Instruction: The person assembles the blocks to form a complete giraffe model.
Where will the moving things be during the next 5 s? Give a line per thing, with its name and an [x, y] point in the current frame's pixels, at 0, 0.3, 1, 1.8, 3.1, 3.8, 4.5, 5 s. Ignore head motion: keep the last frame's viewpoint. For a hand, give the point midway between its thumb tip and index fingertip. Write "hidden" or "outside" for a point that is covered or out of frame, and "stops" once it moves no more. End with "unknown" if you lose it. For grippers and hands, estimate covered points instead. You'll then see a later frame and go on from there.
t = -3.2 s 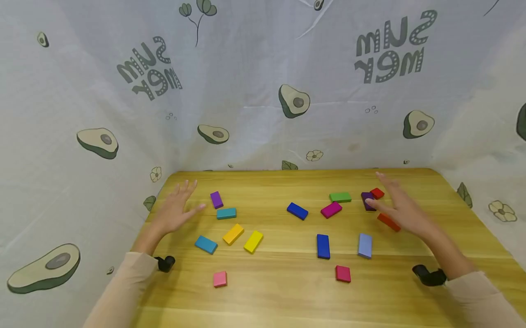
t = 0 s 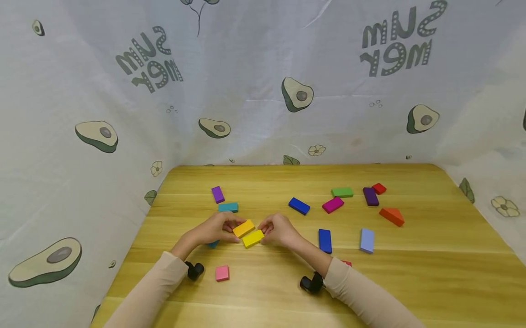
orange-yellow rectangular block: [244, 228] [249, 228] [261, 228] stops
bright yellow rectangular block: [253, 238] [254, 239] [262, 239] stops
left hand: [252, 232] [256, 232] [264, 231] stops
right hand: [269, 239] [271, 242] [280, 244] [283, 243] [283, 243] [301, 204] [313, 206] [311, 212]

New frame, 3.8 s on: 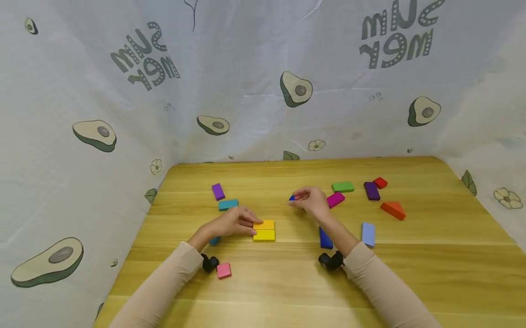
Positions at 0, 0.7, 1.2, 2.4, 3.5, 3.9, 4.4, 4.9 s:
dark blue rectangular block: [293, 198] [300, 200] [299, 204] [288, 225] stops
right hand: [301, 200] [313, 202] [312, 208] [301, 227] [310, 219] [327, 223] [336, 235] [335, 237]

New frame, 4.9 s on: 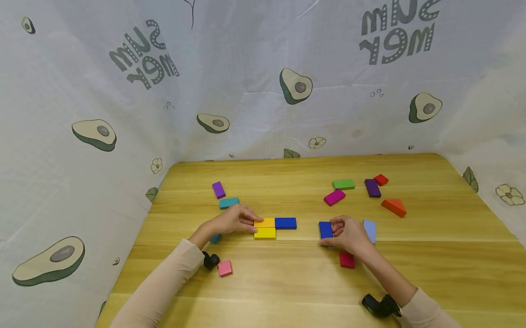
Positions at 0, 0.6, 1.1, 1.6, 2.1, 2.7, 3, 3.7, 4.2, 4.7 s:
dark blue rectangular block: [326, 231] [318, 232] [308, 238] [298, 237] [294, 235] [289, 233] stops
right hand: [336, 235] [332, 239] [323, 243] [313, 241] [311, 238] [308, 236] [308, 235] [306, 237] [304, 231] [302, 229]

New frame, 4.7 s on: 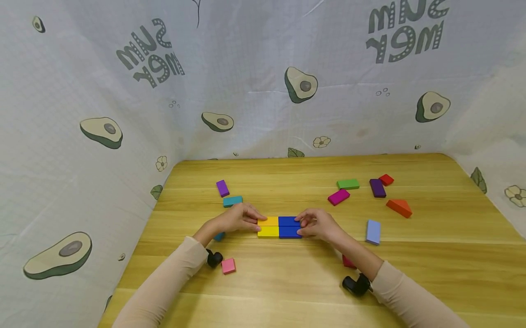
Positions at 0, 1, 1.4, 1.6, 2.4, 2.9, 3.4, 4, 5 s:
cyan-blue rectangular block: [219, 237] [219, 237] [219, 237] [212, 232] [215, 231] [224, 232] [233, 237] [247, 249] [261, 249]
left hand: [272, 225] [242, 211] [227, 219] [223, 225] [224, 230] [233, 232] [241, 237] [255, 249] [269, 250]

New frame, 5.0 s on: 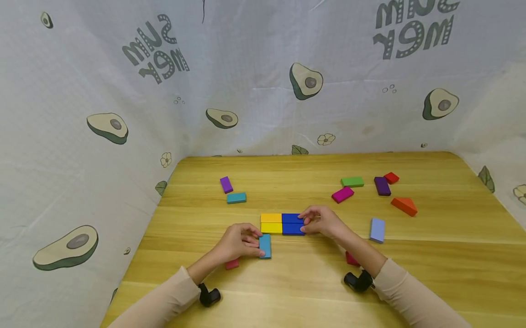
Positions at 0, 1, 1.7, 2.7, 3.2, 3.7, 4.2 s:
left hand: [272, 247] [273, 247] [275, 231] stops
right hand: [310, 225] [310, 226] [310, 225] [344, 210] [386, 219] [394, 227] [393, 228]

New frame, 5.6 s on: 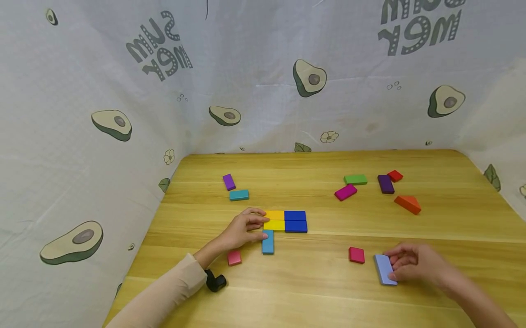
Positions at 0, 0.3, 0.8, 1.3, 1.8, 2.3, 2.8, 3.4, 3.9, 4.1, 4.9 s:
pale lavender-blue rectangular block: [385, 270] [379, 277] [364, 282] [346, 283] [331, 274] [317, 262] [308, 252] [304, 246] stops
crimson square block: [357, 255] [357, 255] [357, 255] [353, 252] [346, 247] hidden hidden hidden hidden hidden hidden
right hand: [401, 268] [393, 275] [379, 281] [360, 281] [344, 274] [330, 262] [321, 251] [317, 246] stops

